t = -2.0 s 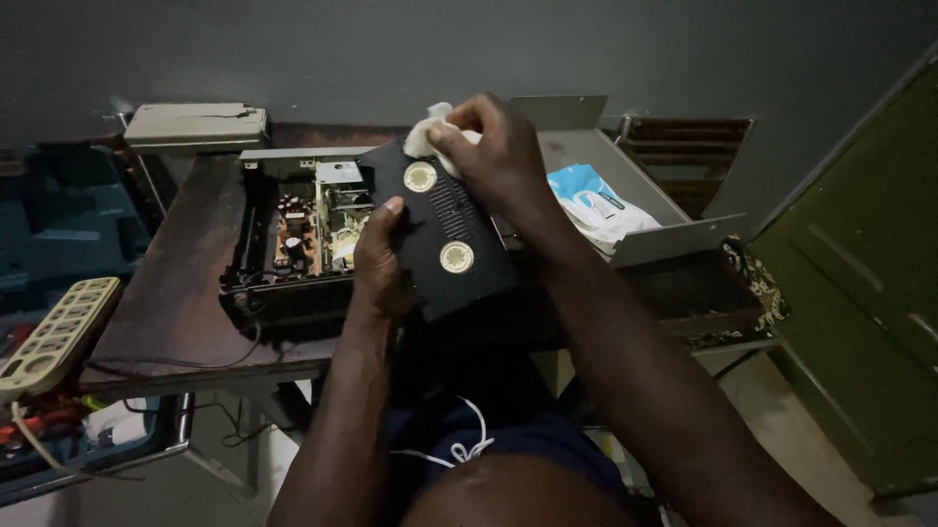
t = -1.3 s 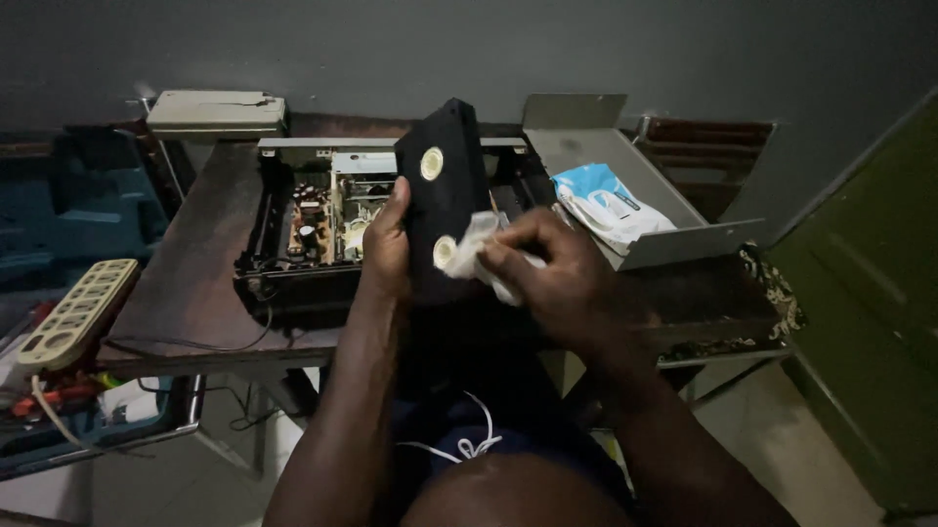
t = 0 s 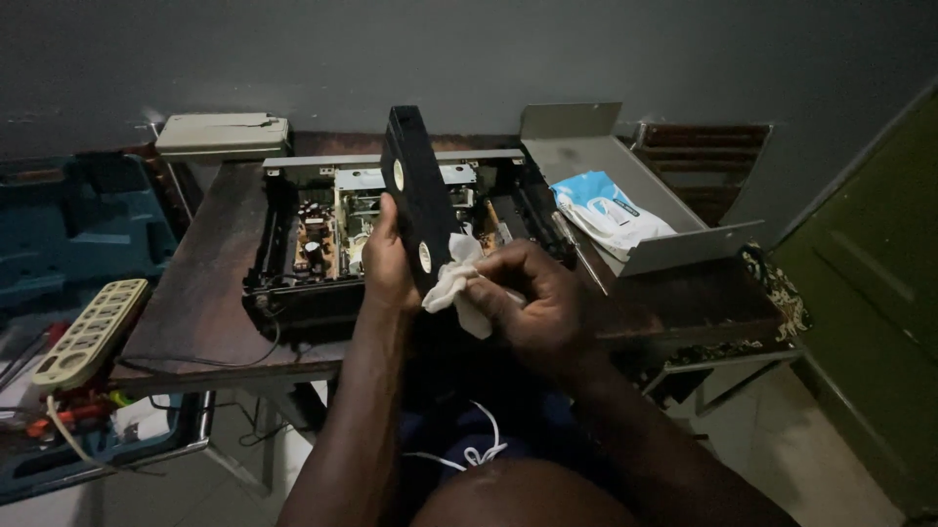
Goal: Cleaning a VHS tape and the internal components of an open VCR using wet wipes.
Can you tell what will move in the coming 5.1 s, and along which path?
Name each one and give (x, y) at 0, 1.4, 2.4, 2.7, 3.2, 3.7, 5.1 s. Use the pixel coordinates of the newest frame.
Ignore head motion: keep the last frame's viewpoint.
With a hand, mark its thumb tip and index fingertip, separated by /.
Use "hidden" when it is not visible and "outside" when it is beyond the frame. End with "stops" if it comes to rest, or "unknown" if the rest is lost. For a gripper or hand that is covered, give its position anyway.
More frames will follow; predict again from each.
black VHS tape: (419, 205) (464, 144) (468, 208) (447, 209) (441, 203) (452, 197) (451, 264)
crumpled white wet wipe: (459, 285) (543, 103) (547, 192) (553, 180) (519, 223) (532, 231) (441, 237)
left hand: (386, 195)/(426, 187) (466, 181)/(431, 134) (465, 217)/(465, 188) (474, 237)/(477, 201) (492, 267)/(498, 217) (449, 245)/(374, 179) (396, 251)/(442, 223)
right hand: (468, 281)/(478, 265) (562, 82)/(553, 78) (559, 200)/(546, 178) (580, 167)/(582, 160) (524, 219)/(524, 206) (547, 220)/(532, 209) (444, 244)/(446, 236)

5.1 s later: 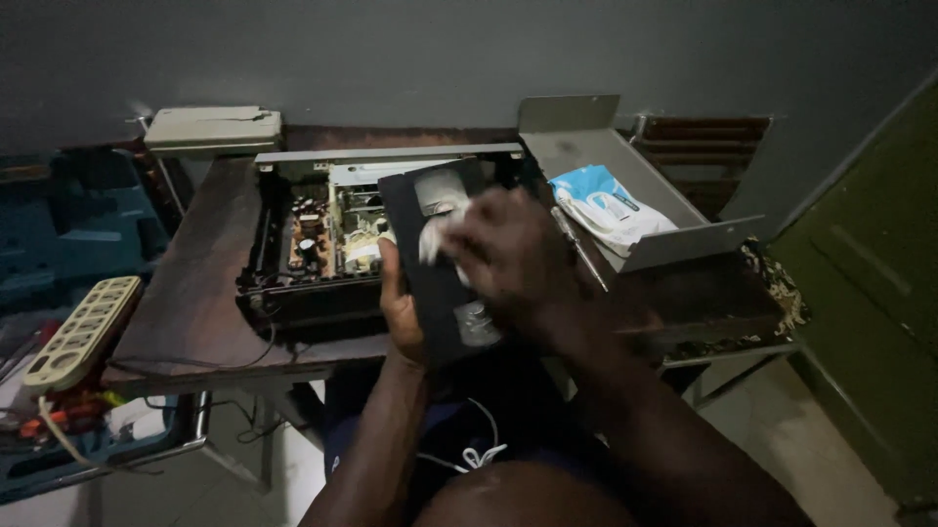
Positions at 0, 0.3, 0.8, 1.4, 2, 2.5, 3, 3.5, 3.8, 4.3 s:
black VHS tape: (448, 263) (461, 263) (478, 286) (477, 281) (489, 285) (489, 289) (484, 284) (468, 241) (445, 184) (450, 163)
crumpled white wet wipe: (438, 237) (447, 324) (497, 146) (560, 191) (541, 215) (482, 253) (442, 277) (448, 286) (440, 145) (421, 134)
left hand: (392, 251)/(439, 222) (392, 249)/(458, 221) (411, 265)/(476, 238) (406, 259)/(494, 237) (421, 262)/(489, 237) (424, 256)/(499, 233) (432, 264)/(476, 249) (410, 231)/(458, 259) (388, 135)/(452, 136) (402, 124)/(432, 124)
right hand: (441, 243)/(444, 236) (466, 344)/(441, 335) (504, 149)/(501, 134) (565, 179)/(562, 168) (553, 212)/(550, 191) (509, 258)/(498, 245) (453, 297)/(458, 281) (451, 300)/(449, 285) (447, 155)/(448, 145) (426, 147)/(430, 135)

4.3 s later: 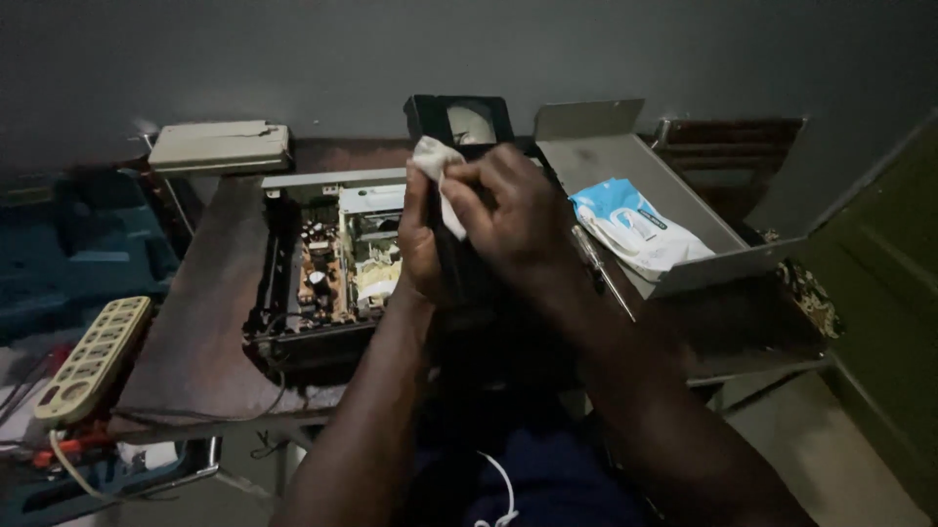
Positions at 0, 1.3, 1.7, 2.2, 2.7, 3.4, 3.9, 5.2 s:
black VHS tape: (472, 202) (460, 186) (446, 210) (465, 242) (458, 234) (448, 230) (448, 234) (437, 239)
crumpled white wet wipe: (440, 173) (441, 176) (432, 143) (449, 186) (420, 239) (559, 214) (519, 218) (400, 184)
left hand: (418, 161)/(452, 161) (407, 150)/(457, 162) (396, 171)/(454, 159) (393, 218)/(464, 200) (388, 224)/(445, 219) (373, 213)/(442, 184) (376, 211)/(448, 191) (380, 211)/(441, 182)
right hand: (446, 189)/(449, 173) (448, 189)/(454, 184) (443, 147)/(443, 117) (453, 189)/(463, 191) (425, 250)/(427, 242) (575, 189)/(543, 192) (533, 212)/(530, 190) (417, 201)/(403, 186)

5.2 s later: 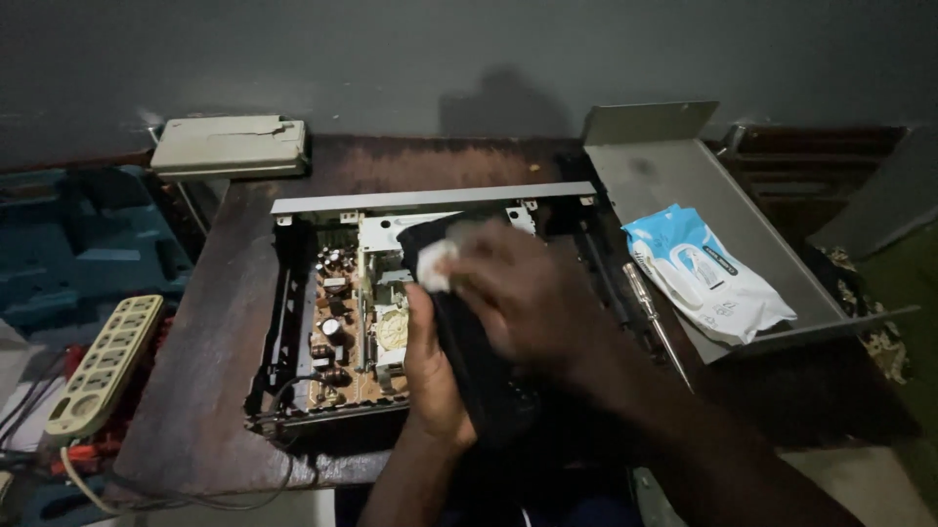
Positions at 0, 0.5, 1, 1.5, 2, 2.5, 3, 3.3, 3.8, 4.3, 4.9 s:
black VHS tape: (475, 325) (490, 323) (477, 311) (470, 314) (471, 316) (488, 325) (498, 328) (505, 334) (509, 333) (485, 313) (493, 325)
crumpled white wet wipe: (435, 263) (459, 281) (480, 402) (521, 349) (474, 379) (591, 265) (539, 270) (507, 222) (526, 224) (463, 394) (605, 304)
left hand: (410, 289)/(484, 251) (424, 285)/(505, 276) (391, 294)/(478, 256) (383, 305)/(454, 258) (390, 305)/(454, 268) (398, 296)/(480, 265) (410, 298)/(500, 272) (424, 296)/(508, 276) (435, 296)/(519, 282) (386, 298)/(467, 272) (395, 292)/(489, 270)
right hand: (455, 285)/(439, 266) (474, 296)/(470, 286) (506, 427)/(486, 406) (548, 372)/(532, 359) (500, 405)/(474, 391) (603, 250)/(588, 231) (549, 275)/(542, 253) (512, 223)/(508, 204) (539, 216)/(529, 200) (508, 422)/(472, 403) (623, 283)/(614, 263)

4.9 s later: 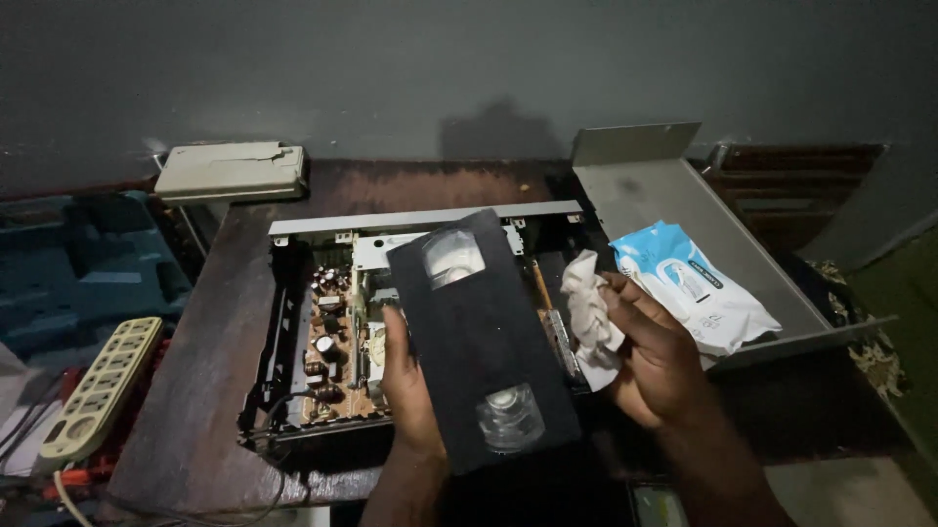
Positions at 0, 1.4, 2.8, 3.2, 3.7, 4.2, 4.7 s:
black VHS tape: (481, 340) (456, 318) (627, 161) (598, 147) (659, 178) (657, 193) (585, 162)
crumpled white wet wipe: (591, 318) (563, 344) (734, 194) (671, 165) (732, 199) (721, 219) (657, 170)
left hand: (386, 310)/(476, 286) (385, 308)/(393, 270) (526, 347)/(537, 320) (516, 339)/(531, 319) (517, 338)/(530, 321) (512, 342)/(527, 324) (519, 349)/(533, 329)
right hand: (607, 297)/(599, 278) (558, 353)/(556, 337) (730, 180)/(725, 178) (661, 143)/(664, 152) (723, 178)/(722, 186) (714, 200)/(713, 201) (647, 153)/(660, 174)

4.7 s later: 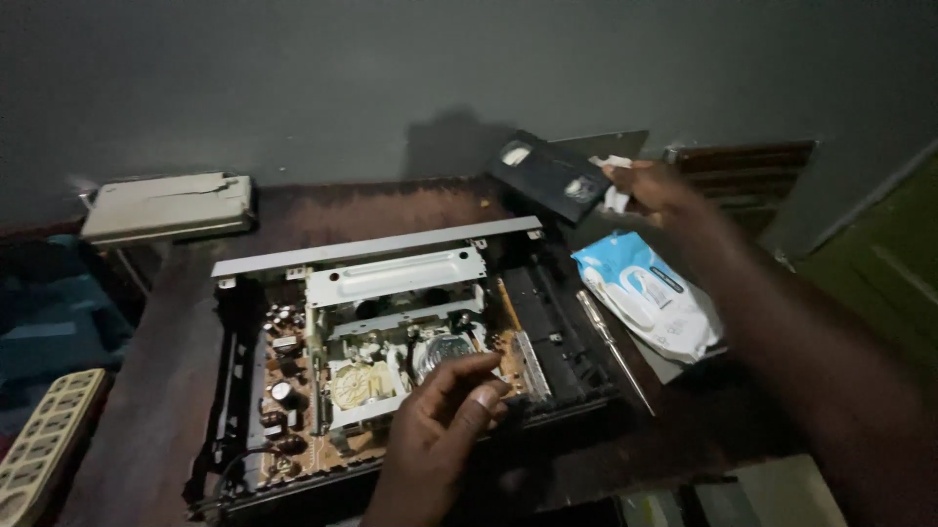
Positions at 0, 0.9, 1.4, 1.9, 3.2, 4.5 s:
black VHS tape: (545, 176) (428, 205) (420, 203) stops
crumpled white wet wipe: (616, 181) (488, 198) (471, 183) (457, 247) (453, 249) hidden
left hand: (492, 390)/(504, 364) (499, 384)/(513, 357) (430, 313)/(447, 303) (342, 277)/(349, 261) (279, 237)/(283, 229) (276, 228)/(279, 216)
right hand: (605, 165)/(619, 185) (471, 190)/(484, 194) (454, 175)/(465, 165) (453, 248)/(452, 236) (466, 264)/(472, 262) (303, 309)/(308, 301)

